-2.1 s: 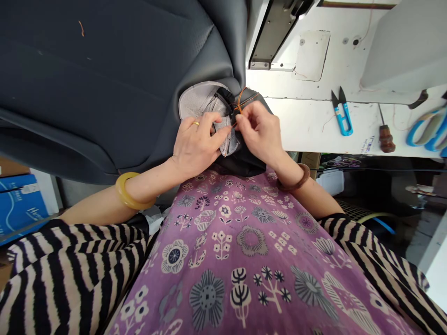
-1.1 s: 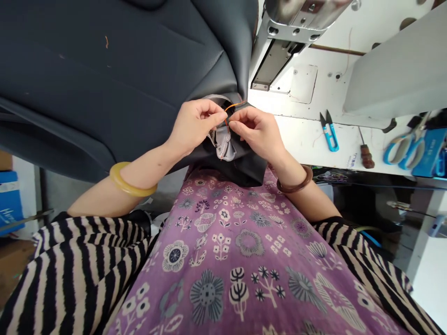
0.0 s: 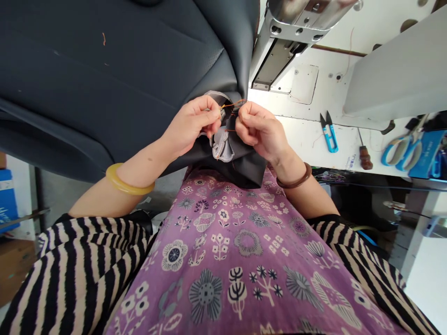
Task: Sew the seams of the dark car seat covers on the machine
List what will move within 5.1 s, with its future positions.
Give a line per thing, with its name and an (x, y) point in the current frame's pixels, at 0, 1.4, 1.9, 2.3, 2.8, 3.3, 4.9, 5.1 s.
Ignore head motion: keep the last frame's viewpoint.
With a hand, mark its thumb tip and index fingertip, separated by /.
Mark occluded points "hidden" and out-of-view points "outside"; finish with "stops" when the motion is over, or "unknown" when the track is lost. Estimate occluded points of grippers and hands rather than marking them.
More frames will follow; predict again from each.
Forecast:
dark seat cover with orange stitching: (129, 79) (94, 52) (91, 58) (80, 60) (75, 55) (58, 42) (71, 65) (68, 54)
blue thread snips: (329, 133) (329, 133) (330, 130) (330, 129) (330, 128) (265, 87) (332, 129) (253, 102)
orange thread: (230, 107) (246, 64) (233, 63) (226, 92) (211, 84) (211, 55) hidden (216, 104)
left hand: (221, 114)/(215, 122) (236, 80)/(230, 95) (234, 129)/(226, 131) (226, 95)/(221, 105) (207, 68)/(199, 83) (211, 49)/(196, 71) (217, 123)/(218, 129) (206, 100)/(206, 107)
right hand: (233, 112)/(242, 122) (228, 47)/(249, 90) outside/(244, 37) (314, 100)/(309, 94) (324, 134)/(332, 129) (249, 106)/(282, 101) (309, 144)/(320, 138) (246, 112)/(273, 113)

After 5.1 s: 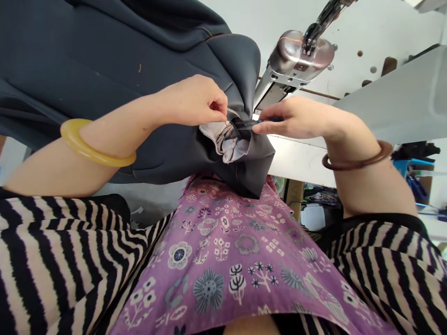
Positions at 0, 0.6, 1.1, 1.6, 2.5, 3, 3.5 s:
dark seat cover with orange stitching: (133, 79) (137, 83) (131, 72) (130, 49) (137, 65) (34, 68) outside
blue thread snips: (257, 123) (298, 131) (323, 153) stops
orange thread: (228, 122) (197, 167) hidden hidden hidden hidden hidden
left hand: (221, 119)/(219, 124) (204, 137)/(211, 125) (235, 112)/(228, 119) (251, 66)/(253, 86) (197, 16)/(207, 65) unknown
right hand: (251, 130)/(272, 132) (291, 138)/(309, 146) (272, 167)/(276, 148) (272, 142)/(262, 115) (271, 139)/(257, 116) (216, 74)/(174, 72) (235, 118)/(220, 119)

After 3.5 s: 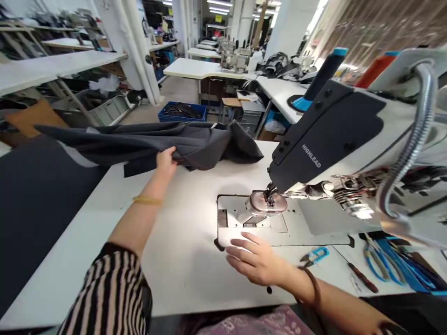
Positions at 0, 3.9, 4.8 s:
dark seat cover with grey backing: hidden outside (142, 256)
left hand: (184, 139)/(185, 138) (186, 321)/(178, 311) (190, 260)/(177, 238)
right hand: (240, 258)/(225, 258) (259, 245)/(253, 239) (243, 255)/(237, 244)

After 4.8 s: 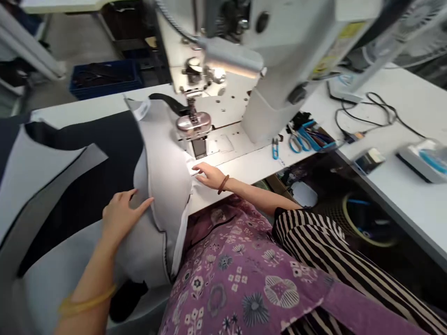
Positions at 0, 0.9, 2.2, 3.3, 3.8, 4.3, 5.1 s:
dark seat cover with grey backing: (94, 205) (105, 178) (87, 200) stops
blue thread snips: (275, 148) (275, 148) (275, 148) (275, 148) (277, 147) (279, 146) (192, 140)
left hand: (151, 197)/(137, 189) (175, 127)/(180, 122) (156, 123)/(156, 133) (170, 126)/(171, 131) (169, 121)/(172, 125) (164, 123)/(167, 127) (165, 137)/(166, 143)
right hand: (197, 177)/(192, 173) (290, 133)/(289, 135) (199, 131)/(194, 130) (200, 131)/(193, 129) (259, 142)/(256, 139) (278, 150)/(277, 150) (188, 124)/(181, 131)

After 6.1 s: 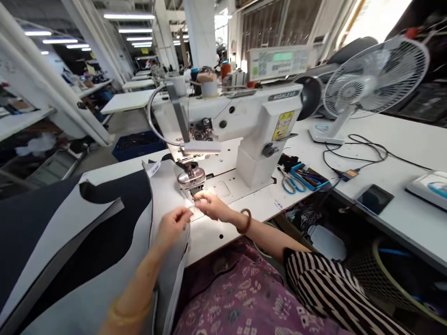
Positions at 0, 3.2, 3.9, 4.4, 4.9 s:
dark seat cover with grey backing: (94, 242) (119, 252) (137, 233) (136, 230) (134, 230)
blue thread snips: (201, 198) (270, 192) stops
left hand: (196, 213)/(192, 220) (188, 195)/(185, 192) (186, 187)/(195, 181) (182, 187)/(193, 179) (182, 185)/(193, 178)
right hand: (189, 203)/(195, 201) (207, 206)/(204, 205) (215, 195)/(211, 199) (214, 192)/(210, 197) (214, 190)/(210, 194)

